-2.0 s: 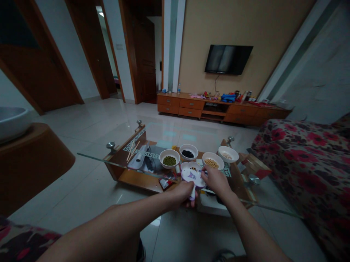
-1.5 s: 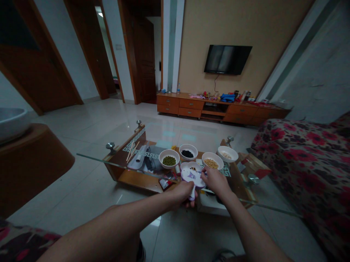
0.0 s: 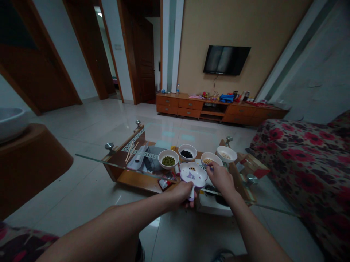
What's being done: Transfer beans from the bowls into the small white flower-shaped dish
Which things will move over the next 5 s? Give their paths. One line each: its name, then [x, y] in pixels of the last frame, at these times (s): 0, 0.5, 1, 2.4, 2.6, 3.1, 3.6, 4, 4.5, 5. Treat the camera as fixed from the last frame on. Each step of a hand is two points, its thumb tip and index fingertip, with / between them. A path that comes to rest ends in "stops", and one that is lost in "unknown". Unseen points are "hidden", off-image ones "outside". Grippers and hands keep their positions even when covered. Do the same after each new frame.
small purple-handled spoon: [207, 165] [203, 173] [202, 172] [212, 162] [205, 166] [202, 171] [201, 171] [201, 171] [209, 162] [210, 162]
right hand: [208, 167]/[209, 166] [203, 174]/[204, 174] [202, 173]/[203, 173] [212, 165]/[213, 163] [206, 169]/[206, 167] [202, 172]/[203, 172] [202, 173]/[202, 172] [202, 172]/[202, 172] [209, 165]/[210, 163] [210, 165]/[211, 164]

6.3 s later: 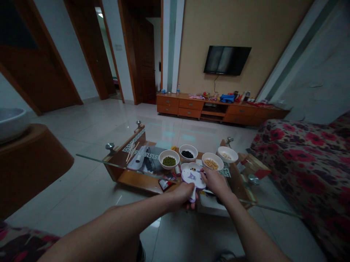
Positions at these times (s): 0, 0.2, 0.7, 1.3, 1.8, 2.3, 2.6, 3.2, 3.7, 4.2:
small purple-handled spoon: [201, 171] [201, 169] [194, 156] [202, 171] [200, 172] [199, 172] [199, 171] [206, 162] [208, 163] [199, 171]
right hand: [202, 173]/[201, 173] [203, 171]/[202, 170] [197, 159]/[197, 157] [202, 172]/[202, 171] [201, 174]/[200, 173] [200, 173]/[200, 172] [200, 173]/[199, 172] [206, 165]/[207, 163] [208, 166]/[209, 164] [200, 172]/[200, 172]

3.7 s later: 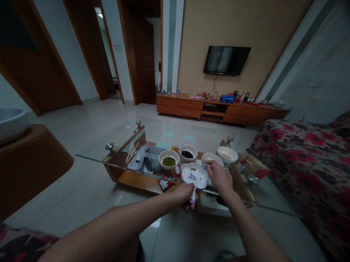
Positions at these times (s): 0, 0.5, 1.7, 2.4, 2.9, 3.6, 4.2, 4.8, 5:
small purple-handled spoon: [208, 163] [200, 171] [199, 171] [213, 160] [203, 168] [203, 171] [202, 170] [196, 157] [200, 166]
right hand: [208, 166]/[209, 164] [200, 172]/[200, 172] [199, 172]/[198, 171] [213, 162]/[214, 160] [203, 169]/[204, 169] [203, 172]/[203, 173] [203, 171]/[202, 170] [198, 159]/[199, 157] [200, 168]/[200, 166]

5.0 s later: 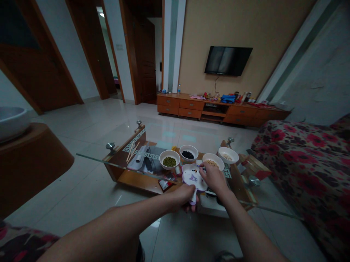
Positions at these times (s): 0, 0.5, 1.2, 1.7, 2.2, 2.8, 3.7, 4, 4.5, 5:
small purple-handled spoon: [201, 167] [199, 172] [199, 172] [206, 163] [196, 155] [201, 172] [200, 172] [200, 171] [200, 171] [195, 154]
right hand: [201, 168]/[201, 167] [199, 173]/[199, 172] [199, 173]/[198, 172] [206, 165]/[205, 163] [199, 158]/[198, 156] [202, 173]/[202, 172] [201, 173]/[200, 173] [201, 173]/[200, 173] [200, 173]/[200, 172] [198, 157]/[197, 155]

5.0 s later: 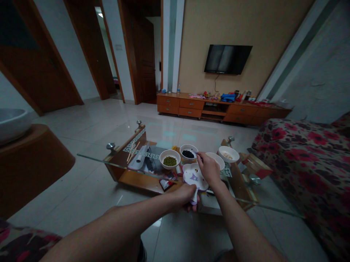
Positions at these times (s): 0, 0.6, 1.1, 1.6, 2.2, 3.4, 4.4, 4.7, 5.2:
small purple-handled spoon: [195, 154] [204, 168] [202, 171] [202, 172] [213, 161] [203, 171] [203, 171] [203, 171] [213, 162]
right hand: [198, 157]/[197, 154] [204, 170]/[203, 169] [202, 173]/[202, 172] [203, 173]/[203, 173] [213, 164]/[213, 162] [204, 173]/[203, 172] [204, 173]/[204, 173] [204, 173]/[203, 173] [213, 163]/[214, 161]

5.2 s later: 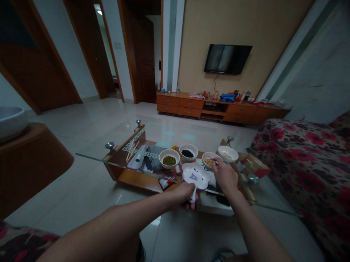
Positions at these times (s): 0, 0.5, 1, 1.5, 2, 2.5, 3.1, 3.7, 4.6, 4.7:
small purple-handled spoon: [213, 161] [204, 168] stops
right hand: [213, 163]/[214, 161] [205, 171]/[204, 170] [204, 173]/[204, 173] stops

